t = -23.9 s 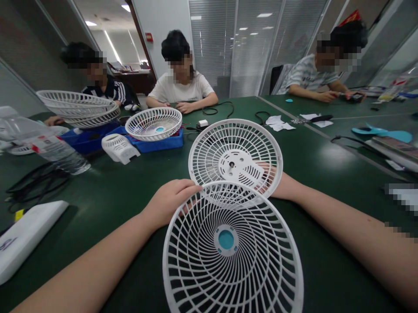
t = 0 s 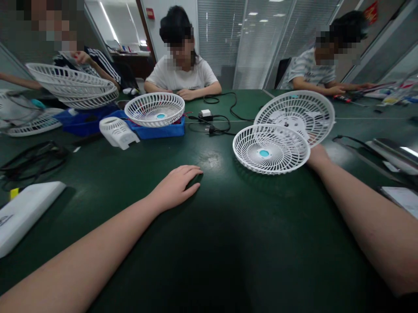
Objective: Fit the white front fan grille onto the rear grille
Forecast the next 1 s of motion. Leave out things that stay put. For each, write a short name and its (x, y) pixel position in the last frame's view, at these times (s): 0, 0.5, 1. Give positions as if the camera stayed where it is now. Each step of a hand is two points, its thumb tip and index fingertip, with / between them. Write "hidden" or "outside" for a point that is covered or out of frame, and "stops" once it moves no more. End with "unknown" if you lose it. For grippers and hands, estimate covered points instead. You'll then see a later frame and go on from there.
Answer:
white front fan grille with teal center: (270, 150) (230, 183) (241, 239)
left hand: (200, 184)/(204, 173) (191, 165)/(193, 159) (200, 183)/(211, 181)

